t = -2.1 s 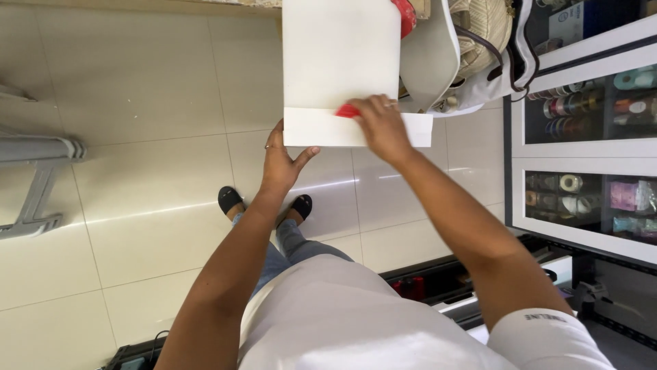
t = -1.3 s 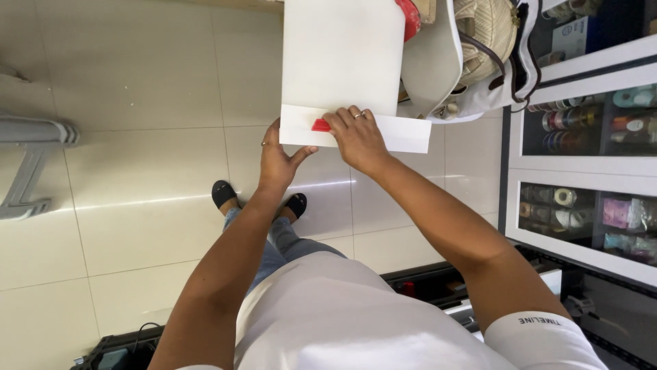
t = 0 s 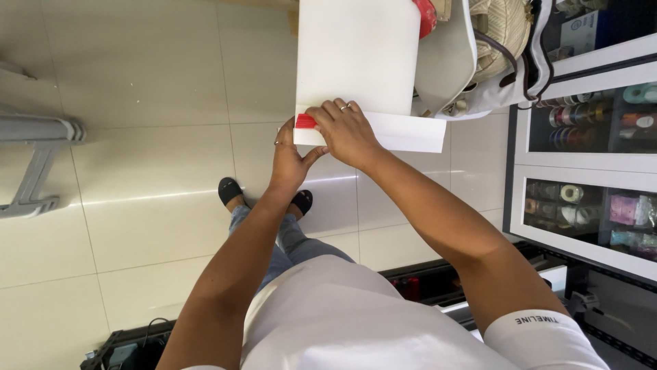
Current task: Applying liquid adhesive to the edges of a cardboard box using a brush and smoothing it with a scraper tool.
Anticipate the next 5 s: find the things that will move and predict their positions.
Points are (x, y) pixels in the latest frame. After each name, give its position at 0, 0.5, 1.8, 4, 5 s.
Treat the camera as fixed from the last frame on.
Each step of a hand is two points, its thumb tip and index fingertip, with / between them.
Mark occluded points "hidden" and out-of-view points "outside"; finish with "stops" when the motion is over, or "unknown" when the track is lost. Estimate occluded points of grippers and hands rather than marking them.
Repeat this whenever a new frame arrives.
red plastic scraper: (306, 121) (305, 123) (358, 135) (317, 123) (319, 120)
left hand: (331, 148)/(300, 116) (329, 148)/(300, 116) (303, 152)/(292, 110) unknown
right hand: (316, 127)/(309, 114) (319, 137)/(311, 121) (354, 151)/(369, 136) (317, 135)/(325, 102) (317, 132)/(325, 99)

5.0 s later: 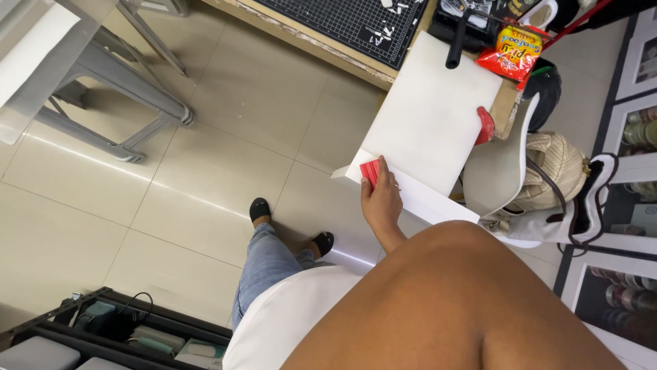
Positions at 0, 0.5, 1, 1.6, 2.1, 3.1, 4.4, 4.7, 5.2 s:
red plastic scraper: (371, 172) (372, 171) (426, 214) (419, 207) (365, 182) (363, 180) (358, 173) (366, 185) (355, 177)
right hand: (366, 179)/(382, 158) (367, 181)/(384, 161) (419, 221)/(443, 211) (403, 213)/(421, 211) (363, 194)/(383, 188) (354, 187)/(377, 180) (356, 184)/(377, 176) (366, 196)/(385, 188) (353, 188)/(372, 178)

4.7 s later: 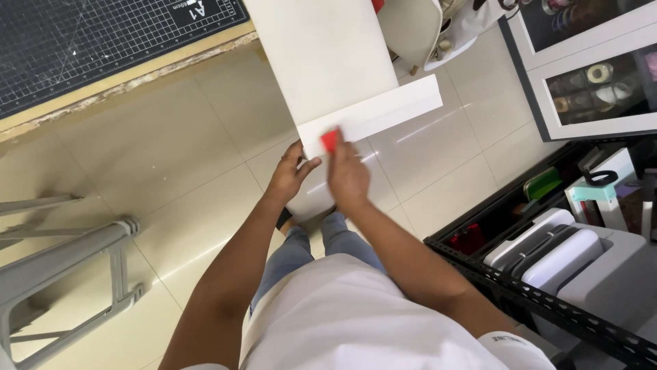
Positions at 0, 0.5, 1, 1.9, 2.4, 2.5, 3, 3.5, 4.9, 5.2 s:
red plastic scraper: (330, 141) (314, 143) (367, 121) (382, 105) (354, 121) (376, 121) (417, 103) (402, 112) (409, 106) (406, 102)
white cardboard box: (371, 115) (370, 115) (370, 114) (334, 130) stops
left hand: (323, 153)/(309, 130) (326, 164)/(305, 128) (322, 157)/(303, 131) (296, 168)/(274, 151) (291, 171)/(271, 155) (290, 170)/(269, 155) (291, 171)/(271, 156) (293, 171)/(274, 157) stops
right hand: (339, 149)/(347, 128) (322, 153)/(327, 129) (365, 134)/(375, 116) (377, 124)/(384, 106) (374, 134)/(375, 115) (382, 134)/(381, 110) (417, 123)/(423, 97) (412, 125)/(412, 101) (413, 107)/(411, 101) (412, 106)/(409, 100)

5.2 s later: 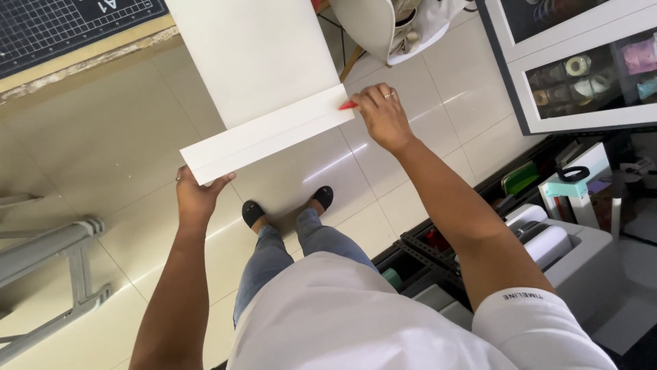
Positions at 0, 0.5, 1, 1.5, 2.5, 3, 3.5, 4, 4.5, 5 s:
red plastic scraper: (349, 105) (340, 99) (337, 107) (288, 127) (355, 107) (291, 133) (252, 140) (329, 113) (340, 115) (362, 112)
white cardboard box: (268, 134) (271, 133) (268, 139) (269, 138) (308, 119) (309, 121) (303, 120) (277, 133) (271, 135) (272, 138)
left hand: (232, 176)/(203, 161) (241, 176)/(206, 158) (246, 170)/(209, 159) (243, 169)/(207, 162) (272, 161)/(241, 144) (268, 161)/(244, 142) (256, 163)/(242, 148) (230, 174)/(213, 158) (226, 177)/(209, 162) (226, 178)/(212, 166)
right hand: (355, 109)/(353, 103) (349, 104)/(343, 98) (345, 108)/(338, 100) (300, 130)/(290, 122) (347, 125)/(358, 107) (299, 146)/(306, 126) (259, 156)/(258, 128) (337, 132)/(340, 113) (351, 128)/(349, 104) (370, 124)/(373, 98)

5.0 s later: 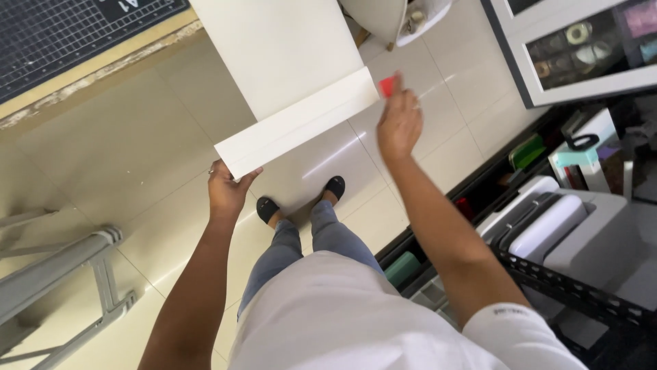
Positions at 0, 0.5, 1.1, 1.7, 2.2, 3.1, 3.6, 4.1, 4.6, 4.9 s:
red plastic scraper: (387, 86) (387, 91) (378, 79) (383, 78) (367, 95) (389, 89) (307, 120) (302, 125) (277, 136) (281, 137)
white cardboard box: (298, 122) (297, 122) (297, 120) (298, 120) (294, 121) (327, 104) (335, 98) stops
left hand: (256, 167)/(240, 156) (255, 168)/(236, 157) (258, 166)/(239, 159) (262, 166)/(240, 162) (260, 168)/(237, 162) (289, 150)/(261, 135) (296, 144)/(271, 128) (293, 147)/(269, 127) stops
right hand: (395, 98)/(398, 70) (387, 93)/(386, 87) (388, 79)/(378, 77) (383, 81)/(381, 78) (373, 104)/(379, 76) (383, 106)/(395, 84) (331, 134)/(330, 114) (305, 139)/(309, 110) (287, 146)/(293, 118) (288, 146)/(293, 116)

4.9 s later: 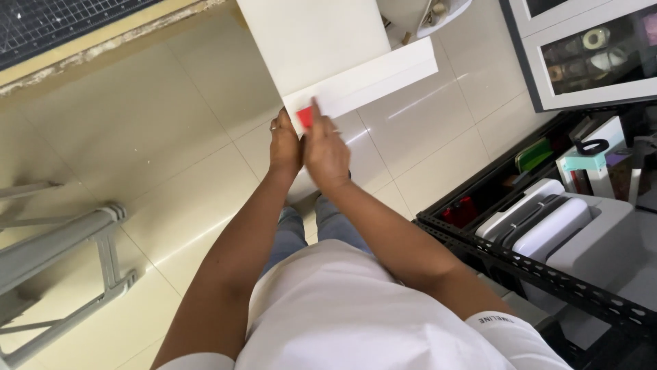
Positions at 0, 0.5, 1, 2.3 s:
red plastic scraper: (306, 117) (314, 118) (334, 100) (344, 63)
white cardboard box: (360, 84) (360, 87) (357, 84) (371, 112)
left hand: (311, 134)/(290, 112) (312, 133)/(295, 112) (289, 126)/(286, 110) (346, 162)/(339, 148)
right hand: (310, 128)/(319, 99) (327, 124)/(331, 100) (339, 116)/(344, 88) (458, 49)/(475, 26)

